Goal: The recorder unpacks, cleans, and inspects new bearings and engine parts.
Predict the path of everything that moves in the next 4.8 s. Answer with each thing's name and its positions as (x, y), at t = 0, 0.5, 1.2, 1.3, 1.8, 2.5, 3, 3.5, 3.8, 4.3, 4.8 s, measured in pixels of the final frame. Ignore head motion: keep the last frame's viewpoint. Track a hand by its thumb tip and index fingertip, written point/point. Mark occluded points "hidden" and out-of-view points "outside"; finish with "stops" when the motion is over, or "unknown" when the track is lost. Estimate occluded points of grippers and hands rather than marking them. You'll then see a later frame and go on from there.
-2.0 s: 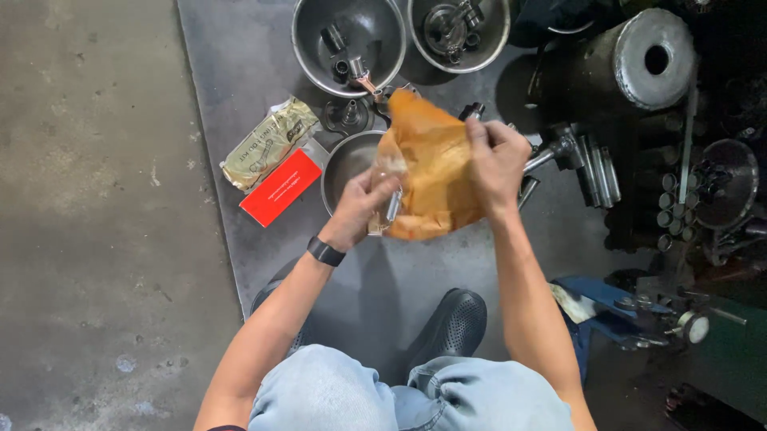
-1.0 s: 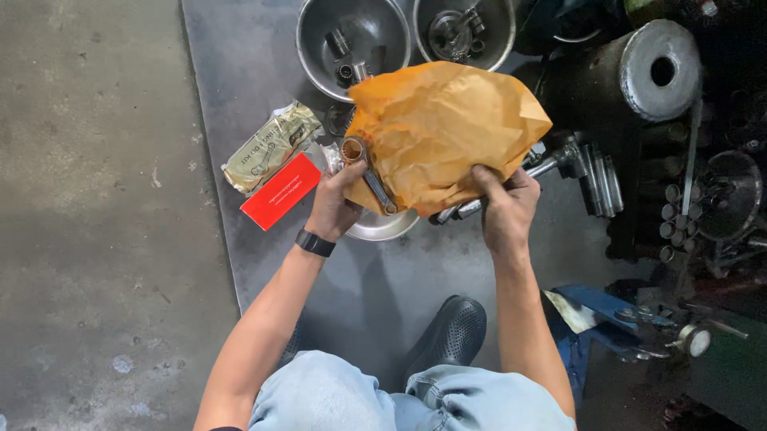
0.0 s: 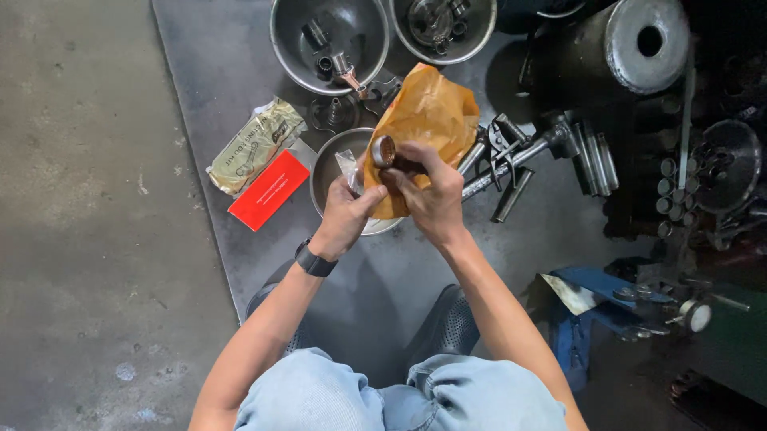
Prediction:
orange wrapping paper: (429, 126) (440, 124) (430, 134) (429, 134) (406, 138) (312, 64) (333, 86) (420, 108) (493, 114) (481, 139) (481, 139)
steel connecting rod: (393, 158) (399, 166) (379, 168) (380, 169) (402, 175) (483, 50) (462, 50) (469, 53) stops
small copper needle bearing: hidden hidden (397, 173) (398, 173) (410, 157) (493, 43) (468, 33) (487, 87) (498, 119) (517, 174) (382, 211)
small clear plastic bag: (349, 170) (356, 180) (341, 176) (342, 176) (338, 173) (226, 142) (252, 146) (316, 152) (328, 184) (338, 170) (342, 176)
shiny steel crank pin: (356, 183) (365, 195) (347, 186) (348, 187) (344, 184) hidden hidden hidden (345, 203) (355, 195) (347, 199)
left hand: (384, 190)/(383, 151) (392, 200)/(383, 152) (375, 192)/(377, 166) (375, 192)/(378, 165) (374, 188)/(376, 158) (264, 138)/(259, 122) (287, 146)/(282, 123) (345, 157)/(344, 143) (350, 176)/(353, 170) (349, 186)/(352, 166) (340, 189)/(345, 177)
right hand: (388, 173)/(401, 148) (389, 180)/(406, 158) (380, 186)/(399, 175) (382, 184)/(400, 175) (399, 175)/(398, 162) (487, 55)/(484, 44) (482, 49)/(472, 49) (456, 146)/(441, 139) (494, 147)/(491, 146) (510, 179)/(510, 177) (378, 217)/(377, 209)

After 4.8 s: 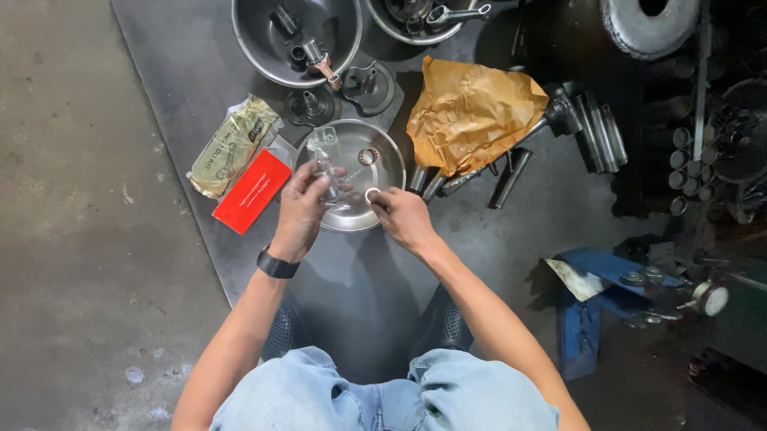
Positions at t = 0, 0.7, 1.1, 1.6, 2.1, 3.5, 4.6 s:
small clear plastic bag: (324, 162) (370, 185) (371, 185) (372, 202) (372, 196) (382, 186) (379, 197)
shiny steel crank pin: (331, 186) hidden hidden (374, 206) (371, 202) (380, 190) (388, 202)
left hand: (322, 175)/(328, 161) (361, 184)/(367, 174) (355, 173)/(364, 172) (366, 186)/(377, 185) (353, 179)/(373, 170) (390, 211)/(394, 181) (378, 198)/(384, 167)
right hand: (369, 202)/(367, 193) (381, 171)/(377, 167) (385, 177)/(383, 172) (378, 182)/(377, 171) (398, 167)/(398, 148) (402, 173)/(406, 169) (416, 170)/(416, 161)

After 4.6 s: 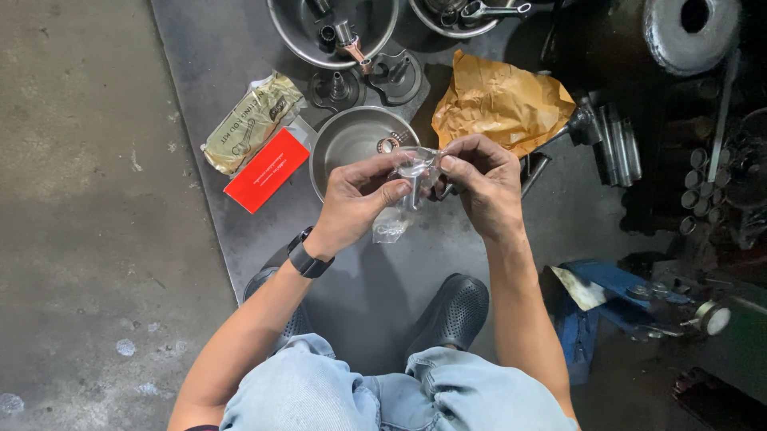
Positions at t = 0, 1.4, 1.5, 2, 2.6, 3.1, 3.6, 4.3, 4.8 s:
small clear plastic bag: (405, 186) (395, 172) (392, 175) (384, 159) (355, 155) (363, 156) (370, 154) (381, 141) (381, 143)
shiny steel crank pin: (413, 192) (395, 166) (394, 166) (381, 174) (344, 155) (352, 154) (358, 154) (364, 146) (364, 143)
metal cutting snips: hidden (512, 132) (521, 137) (512, 214) (406, 154) (401, 152) (399, 155) (425, 145) (402, 158)
left hand: (405, 187)/(412, 156) (389, 167)/(393, 127) (388, 166)/(393, 130) (380, 158)/(388, 139) (360, 166)/(362, 147) (366, 166)/(367, 150) (370, 163)/(370, 148) (377, 154)/(376, 141) (375, 147)/(373, 141)
right hand: (446, 162)/(447, 153) (500, 152)/(521, 134) (523, 146)/(531, 137) (517, 194)/(514, 191) (417, 165)/(403, 123) (420, 177)/(406, 126) (413, 173)/(420, 161) (433, 156)/(426, 123) (406, 179)/(412, 157)

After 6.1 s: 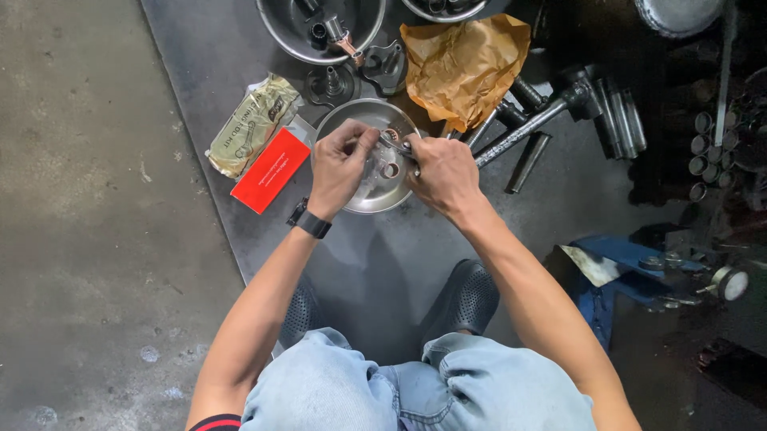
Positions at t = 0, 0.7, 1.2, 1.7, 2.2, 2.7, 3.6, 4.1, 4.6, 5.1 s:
small clear plastic bag: (374, 156) (409, 191) (426, 242) (423, 244) (428, 181) (404, 175) (415, 164) (410, 187) (363, 73) (390, 116)
shiny steel crank pin: hidden hidden (428, 229) (424, 244) (416, 218) (402, 175) hidden hidden hidden hidden
metal cutting snips: (400, 148) (476, 148) (476, 206) (440, 224) (516, 133) (529, 136) stops
left hand: (376, 132)/(378, 136) (407, 171)/(409, 150) (438, 239)/(433, 227) (427, 247)/(424, 242) (423, 202)/(426, 174) (406, 187)/(410, 154) (411, 171)/(410, 167) (405, 173)/(409, 171) (365, 92)/(366, 90) (393, 121)/(393, 118)
right hand: (406, 161)/(407, 149) (464, 164)/(474, 153) (465, 215)/(471, 212) (440, 232)/(448, 225) (512, 158)/(525, 135) (417, 173)/(423, 151) (420, 176)/(421, 164) (417, 190)/(418, 177) (438, 186)/(431, 179) (425, 144)/(423, 131)

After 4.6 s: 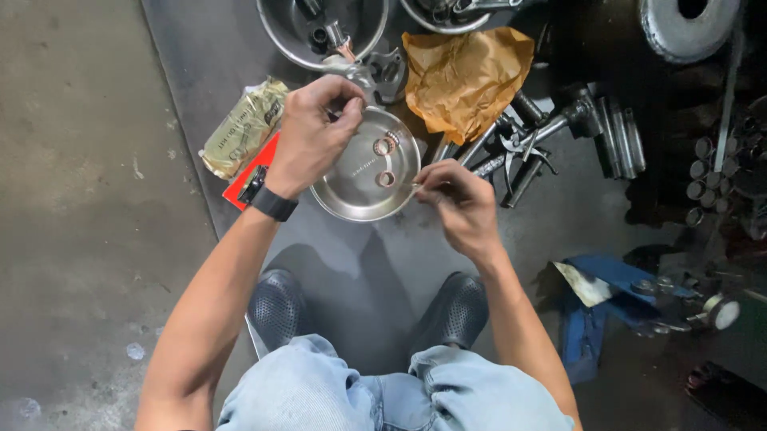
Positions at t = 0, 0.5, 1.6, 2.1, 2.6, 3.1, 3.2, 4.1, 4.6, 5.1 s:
small clear plastic bag: (357, 81) (381, 125) (423, 158) (408, 169) (417, 180) (414, 174) (416, 172) (386, 171) (361, 139) (471, 173)
shiny steel crank pin: hidden hidden hidden (400, 171) (409, 183) (405, 174) (405, 172) (423, 168) (358, 186) (389, 187)
left hand: (358, 100)/(359, 98) (383, 130)/(384, 127) (428, 177)/(421, 136) (403, 181)/(400, 147) (403, 198)/(412, 175) (394, 185)/(403, 168) (392, 184)/(401, 165) (376, 169)/(381, 171) (344, 152)/(372, 152) (395, 187)/(399, 167)
right hand: (429, 195)/(421, 188) (416, 153)/(415, 140) (442, 149)/(439, 152) (414, 167)/(420, 165) (440, 167)/(437, 163) (447, 162)/(464, 158) (446, 168)/(461, 164) (431, 181)/(427, 165) (419, 175)/(415, 162) (471, 163)/(464, 158)

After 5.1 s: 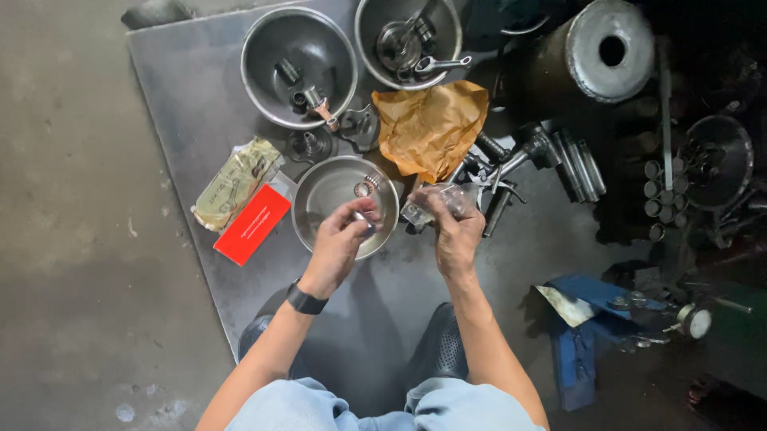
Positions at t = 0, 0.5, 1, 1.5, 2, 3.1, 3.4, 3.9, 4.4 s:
orange wrapping paper: (429, 128) (429, 128) (429, 128) (433, 124) (451, 124) (481, 174) (450, 140) (403, 160) (403, 174)
small clear plastic bag: (434, 204) (445, 188) (453, 178) (458, 186) (499, 189) hidden hidden (376, 188) (365, 184)
shiny steel crank pin: (363, 221) (386, 85) (386, 73) (386, 65) stops
left hand: (367, 221)/(370, 202) (404, 94)/(397, 66) (381, 71)/(381, 75) (437, 142)/(417, 139) (443, 184)/(442, 176) (511, 197)/(485, 131) (466, 169)/(460, 132) (362, 177)/(369, 164) (351, 182)/(364, 172)
right hand: (432, 195)/(426, 190) (444, 183)/(437, 178) (447, 173)/(438, 169) (453, 181)/(450, 171) (505, 183)/(496, 172) (467, 184)/(476, 166) (450, 179)/(466, 154) (400, 195)/(397, 161) (426, 148)/(425, 131)

